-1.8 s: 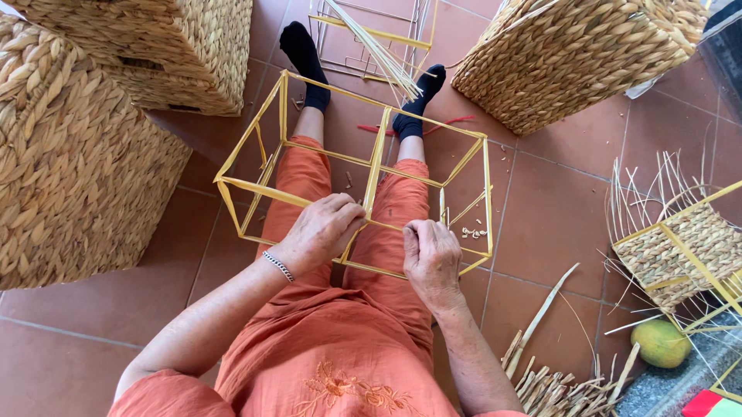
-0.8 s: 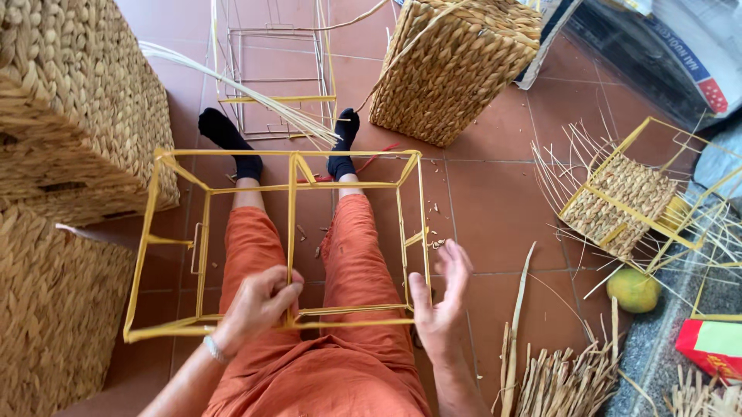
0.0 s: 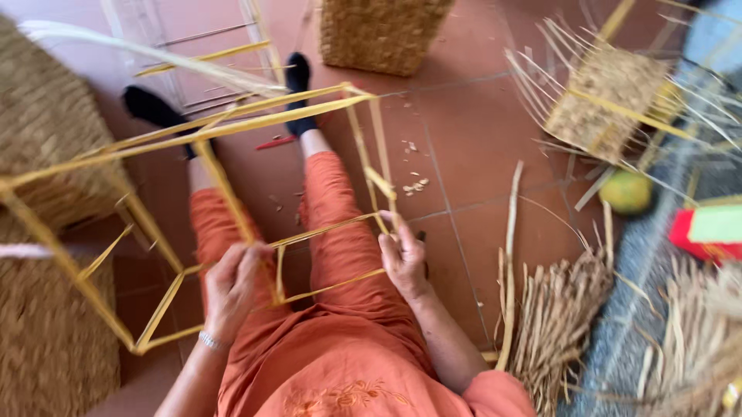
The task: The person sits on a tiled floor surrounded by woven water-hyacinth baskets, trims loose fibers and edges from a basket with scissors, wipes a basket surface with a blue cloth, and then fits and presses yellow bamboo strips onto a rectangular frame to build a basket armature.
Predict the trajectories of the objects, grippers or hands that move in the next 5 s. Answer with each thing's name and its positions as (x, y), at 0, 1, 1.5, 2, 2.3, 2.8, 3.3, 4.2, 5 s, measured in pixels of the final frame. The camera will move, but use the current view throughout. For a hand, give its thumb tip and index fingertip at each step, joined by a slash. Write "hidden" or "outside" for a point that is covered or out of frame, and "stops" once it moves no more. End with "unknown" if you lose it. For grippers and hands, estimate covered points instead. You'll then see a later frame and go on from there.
rectangular wire basket frame wrapped in yellow strips: (220, 214) (233, 217) (231, 220) (235, 221) (230, 218) (229, 210) (241, 207) (232, 240) (180, 291)
left hand: (253, 252)/(262, 247) (228, 183)/(239, 171) (243, 197)/(254, 187) (253, 211)/(261, 198) (238, 203)/(250, 196) (226, 173)/(239, 168) (235, 183)/(246, 183) (242, 260)/(235, 251) (278, 291)/(270, 272)
right hand: (387, 232)/(383, 214) (396, 213)/(390, 206) (391, 172)/(405, 194) (384, 124)/(400, 142) (383, 140)/(384, 154) (389, 203)/(390, 188) (404, 233)/(402, 242) (374, 163)/(370, 154) (350, 240)/(356, 221)

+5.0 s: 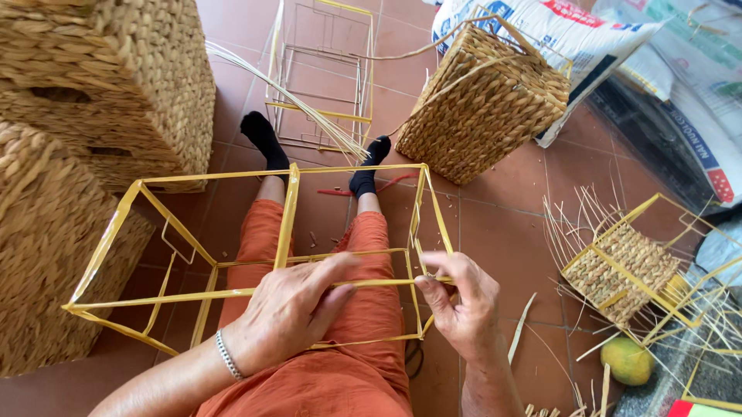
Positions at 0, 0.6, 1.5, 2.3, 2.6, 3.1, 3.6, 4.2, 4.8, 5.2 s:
rectangular wire basket frame wrapped in yellow strips: (276, 261) (185, 338) (254, 253) (268, 236) (268, 236) (273, 234) (265, 231) (279, 223) (282, 231) (293, 239)
left hand: (348, 294)/(348, 276) (292, 408)/(265, 409) (346, 332)/(323, 332) (285, 304)/(293, 277) (263, 239)/(262, 213) (263, 170)/(253, 152) (260, 162)/(251, 159) (274, 169)/(273, 178) (293, 221)/(297, 214) (317, 264)/(314, 259)
right hand: (416, 277)/(426, 265) (359, 364)/(390, 389) (435, 283)/(442, 307) (422, 247)/(433, 271) (418, 254)/(430, 276) (421, 255)/(432, 273) (419, 242)/(425, 259) (410, 245)/(417, 267) (391, 274)/(401, 256) (351, 253)/(340, 249)

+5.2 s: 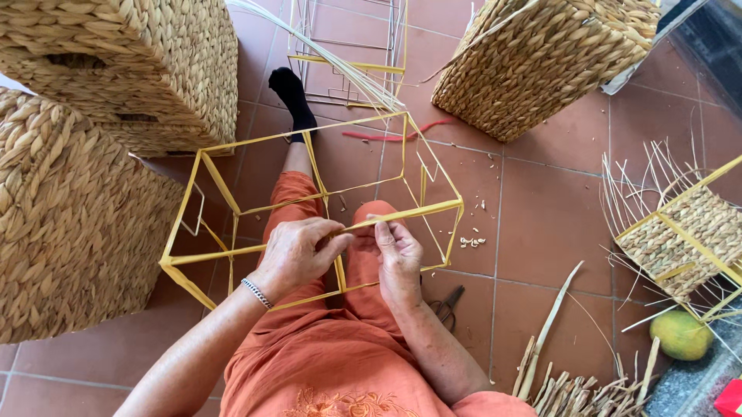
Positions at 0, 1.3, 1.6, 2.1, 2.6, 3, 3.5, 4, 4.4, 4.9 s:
rectangular wire basket frame wrapped in yellow strips: (319, 212) (319, 216) (319, 216) (324, 210) (325, 205) (330, 204) (339, 203) (347, 198) (355, 197) (359, 196)
left hand: (344, 240)/(341, 234) (340, 244)/(339, 241) (342, 241)/(340, 239) (341, 235)/(351, 224) (351, 217)/(361, 201) (360, 212)/(366, 195) (367, 213)/(367, 190) (230, 196)/(221, 181) (245, 167)/(238, 162) (252, 161)/(246, 165)
right hand: (381, 226)/(368, 221) (422, 212)/(423, 196) (425, 215)/(425, 212) (433, 212)/(416, 217) (346, 252)/(346, 246) (345, 272)/(347, 262) (350, 274)/(351, 266) (361, 258)/(361, 255) stops

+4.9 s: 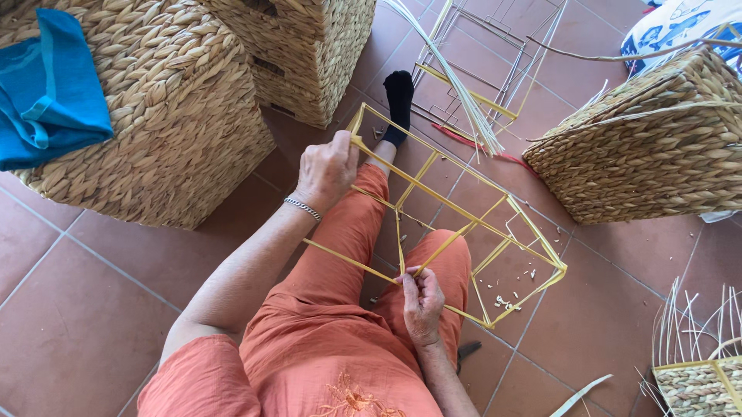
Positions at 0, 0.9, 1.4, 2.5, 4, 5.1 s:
rectangular wire basket frame wrapped in yellow strips: (436, 217) (428, 214) (425, 212) (446, 174) (409, 151) (423, 173)
left hand: (359, 145)/(352, 146) (344, 167)/(350, 186) (328, 203)/(336, 203) (348, 189)/(344, 156) (353, 221)/(337, 230) (341, 170)/(343, 157)
right hand: (408, 276)/(409, 272) (415, 277)/(416, 270) (423, 275)/(425, 267) (459, 233)/(459, 223) (384, 224)/(391, 220) (415, 243)/(431, 256)

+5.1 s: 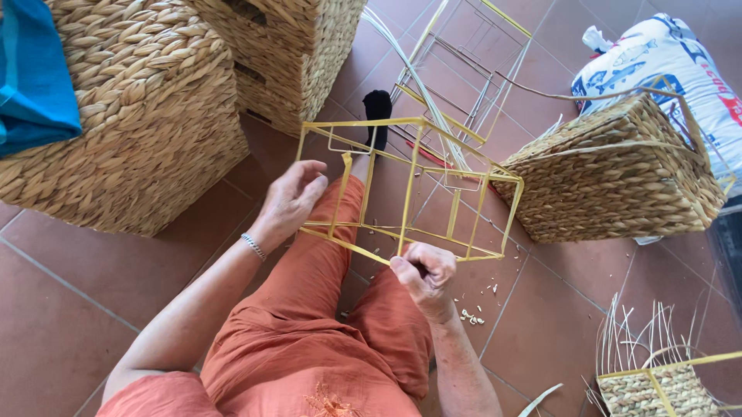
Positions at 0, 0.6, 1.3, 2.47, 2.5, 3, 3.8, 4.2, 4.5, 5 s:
rectangular wire basket frame wrapped in yellow strips: (406, 191) (396, 195) (396, 197) (409, 180) (407, 181) (396, 205) (391, 208) (396, 209) stops
left hand: (324, 182)/(326, 170) (348, 168)/(356, 174) (372, 221)/(381, 210) (416, 252)/(431, 241) (414, 257)/(430, 246) (411, 277)/(417, 270) (407, 282)/(404, 286) (405, 283)/(403, 276) (395, 277)/(389, 291) (373, 255)/(364, 267)
right hand: (396, 258)/(411, 272) (380, 281)/(399, 291) (431, 253)/(422, 260) (459, 292)/(454, 286) (456, 296)/(460, 284) (456, 300)/(460, 296) (433, 284)/(426, 273) (438, 285)/(428, 281) stops

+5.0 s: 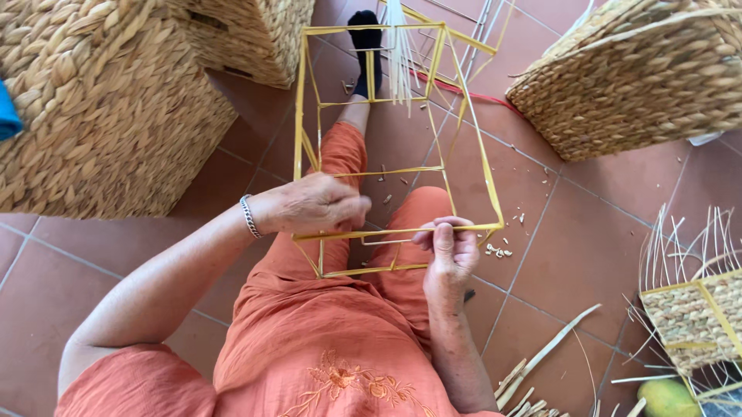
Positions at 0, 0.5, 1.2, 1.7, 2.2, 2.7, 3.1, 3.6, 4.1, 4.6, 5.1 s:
rectangular wire basket frame wrapped in yellow strips: (388, 148) (388, 148) (385, 147) (385, 142) (388, 140) (404, 144) (419, 147) (416, 139) (417, 145) (422, 132) (425, 129)
left hand: (366, 207)/(360, 221) (357, 239)/(357, 237) (358, 244)/(348, 250) (320, 255)/(318, 246) (339, 241)/(323, 240) (419, 212)/(409, 206) (472, 187)/(459, 180) (472, 156)/(473, 137) (418, 195)/(425, 185) (436, 140)/(448, 130) (408, 209)/(408, 200)
right hand: (445, 226)/(440, 223) (448, 227)/(444, 224) (447, 226)/(442, 220) (454, 219)/(449, 210) (481, 192)/(474, 179) (420, 232)/(420, 222) (424, 224)/(429, 214) (414, 228)/(405, 230) (396, 232)/(404, 240) (379, 250)/(393, 233) (396, 233)/(414, 219)

